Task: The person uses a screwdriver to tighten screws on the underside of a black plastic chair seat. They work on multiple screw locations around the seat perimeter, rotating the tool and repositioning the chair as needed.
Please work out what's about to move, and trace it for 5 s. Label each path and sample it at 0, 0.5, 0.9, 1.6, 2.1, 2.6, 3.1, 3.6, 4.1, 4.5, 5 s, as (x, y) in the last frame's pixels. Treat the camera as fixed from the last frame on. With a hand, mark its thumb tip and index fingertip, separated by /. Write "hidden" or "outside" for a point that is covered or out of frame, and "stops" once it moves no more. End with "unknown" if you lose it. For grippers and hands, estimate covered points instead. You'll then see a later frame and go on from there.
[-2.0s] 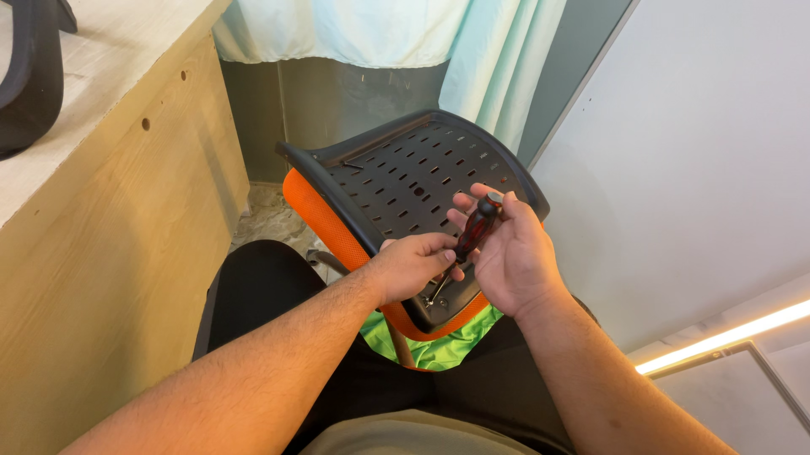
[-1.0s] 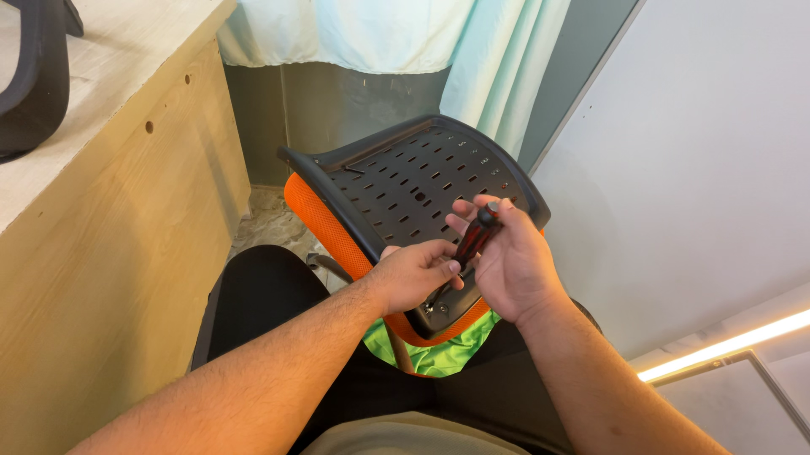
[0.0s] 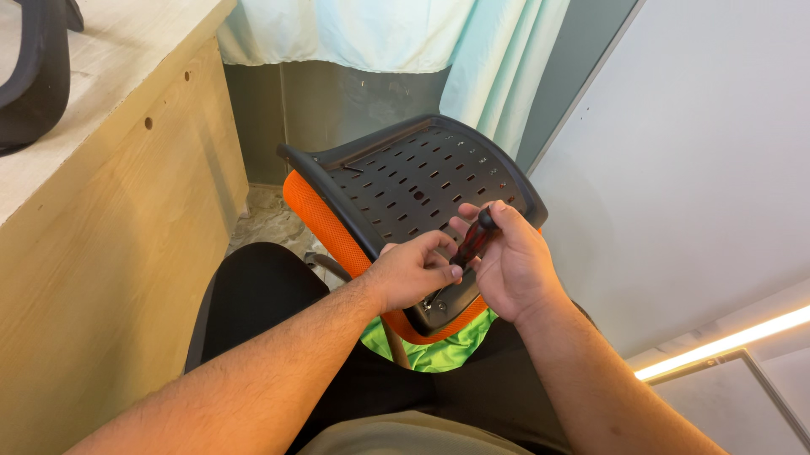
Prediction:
right hand: (504, 203)/(485, 206) (497, 205)/(483, 204) (500, 207)/(479, 203) (501, 205)/(481, 206) (505, 206)/(477, 201) (502, 205)/(481, 199) (487, 206)/(483, 201) (492, 211)/(485, 205) (503, 207)/(483, 204) (488, 204)/(481, 200) (477, 208)/(478, 203)

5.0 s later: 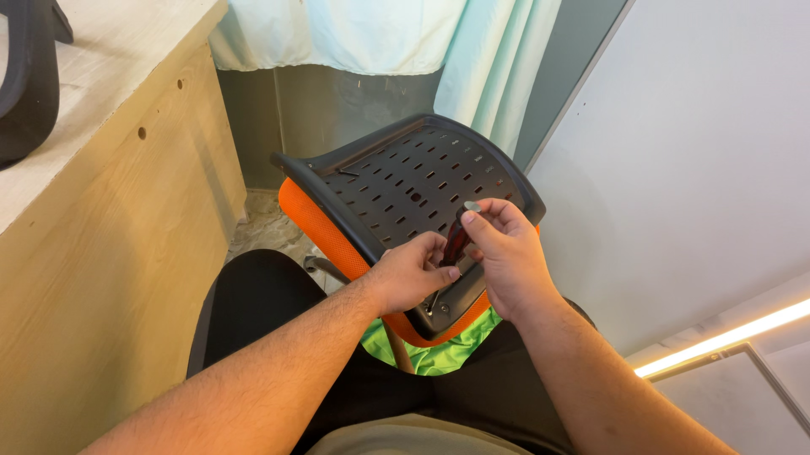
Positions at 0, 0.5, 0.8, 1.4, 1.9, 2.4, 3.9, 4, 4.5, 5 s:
red and black screwdriver: (456, 244) (456, 247) (457, 248) (448, 243) (455, 241) (387, 221) (347, 239) (352, 239) (389, 249) (323, 220)
left hand: (451, 273)/(446, 257) (455, 273)/(454, 260) (448, 277)/(444, 264) (450, 269)/(449, 262) (455, 275)/(451, 255) (414, 234)/(403, 220) (371, 237)/(362, 213) (375, 238)/(366, 213) (412, 251)/(406, 231) (346, 222)/(331, 211)
right hand: (470, 210)/(472, 203) (457, 223)/(467, 205) (461, 222)/(473, 209) (463, 225)/(460, 197) (492, 222)/(483, 197) (443, 287)/(434, 269) (389, 278)/(385, 228) (390, 276)/(387, 228) (410, 271)/(408, 248) (384, 276)/(374, 227)

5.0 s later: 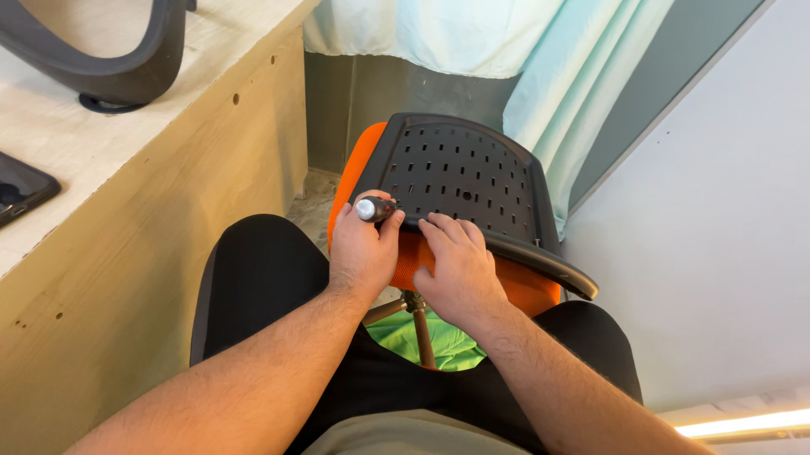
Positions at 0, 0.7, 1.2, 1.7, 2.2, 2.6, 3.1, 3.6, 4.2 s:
red and black screwdriver: (378, 209) (444, 246) (478, 258) (496, 255) (503, 260) (508, 259) (509, 258) (509, 260) (519, 256)
black and orange chair seat: (453, 200) (448, 202) (444, 202) (439, 212) (440, 212) (440, 212) (438, 221) stops
long black screw: (411, 167) (411, 167) (411, 167) (411, 167) (432, 256) (438, 273) (443, 288) (445, 289) hidden
left hand: (400, 213)/(387, 201) (459, 256)/(455, 241) (464, 266)/(461, 249) (456, 277)/(447, 282) (447, 286)/(432, 279) (437, 277)/(435, 273) (443, 283)/(438, 284) (445, 283)/(442, 285) (465, 283)/(455, 283)
right hand: (427, 272)/(424, 223) (455, 267)/(461, 224) (462, 268)/(465, 249) (485, 263)/(494, 248) (490, 267)/(497, 249) (494, 266)/(501, 249) (493, 266)/(500, 250) (494, 268)/(500, 253) (503, 264)/(508, 252)

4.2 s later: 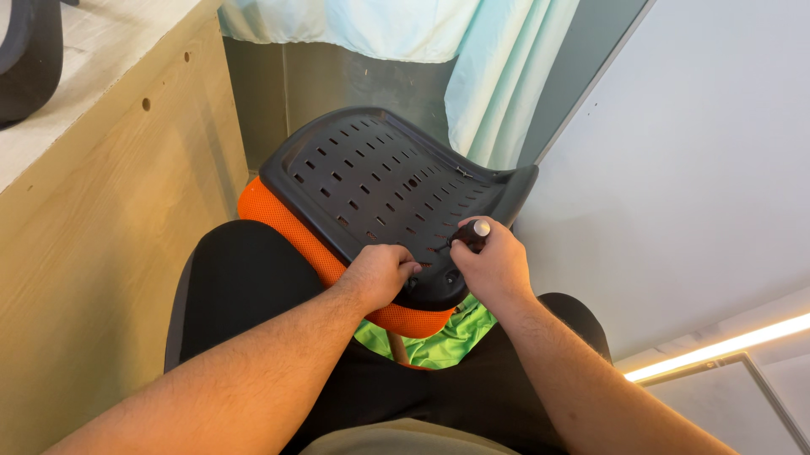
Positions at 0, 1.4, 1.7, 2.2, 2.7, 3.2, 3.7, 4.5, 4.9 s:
red and black screwdriver: (471, 234) (456, 207) (454, 211) (434, 211) stops
left hand: (423, 267)/(414, 268) (417, 277)/(414, 273) (415, 275)/(415, 269) (417, 278)/(411, 274) (418, 279)/(414, 275) (422, 275)/(424, 272) (420, 279)/(414, 274) (431, 242)/(427, 229) (435, 228)/(441, 219)
right hand: (457, 244)/(460, 232) (457, 206)/(477, 158) (450, 211)/(466, 160) (438, 192)/(427, 142) (435, 190)/(431, 149) (436, 194)/(435, 159) (450, 178)/(435, 144) (439, 171)/(433, 148) (452, 169)/(439, 161)

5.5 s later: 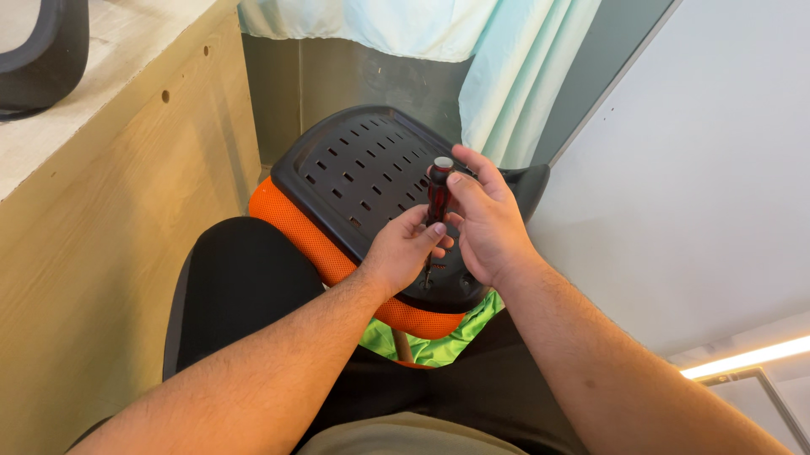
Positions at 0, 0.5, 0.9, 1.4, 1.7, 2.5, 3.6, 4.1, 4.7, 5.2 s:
red and black screwdriver: (437, 203) (445, 208) (444, 209) (444, 213) (444, 208) (446, 213) (449, 208) (457, 210) (461, 210) (463, 206)
left hand: (446, 225)/(452, 219) (436, 274)/(429, 272) (432, 277)/(429, 270) (434, 276)/(434, 274) (433, 277)/(429, 274) (434, 280)/(431, 274) (453, 263)/(444, 241) (451, 228)/(462, 221) (449, 233)/(459, 226) (454, 228)/(465, 223)
right hand: (461, 181)/(456, 159) (451, 189)/(438, 143) (448, 182)/(438, 139) (442, 196)/(441, 159) (447, 200)/(445, 154) (451, 197)/(445, 158) (452, 190)/(453, 155) (487, 173)/(460, 169) (486, 173)/(460, 180) (498, 182)/(462, 181)

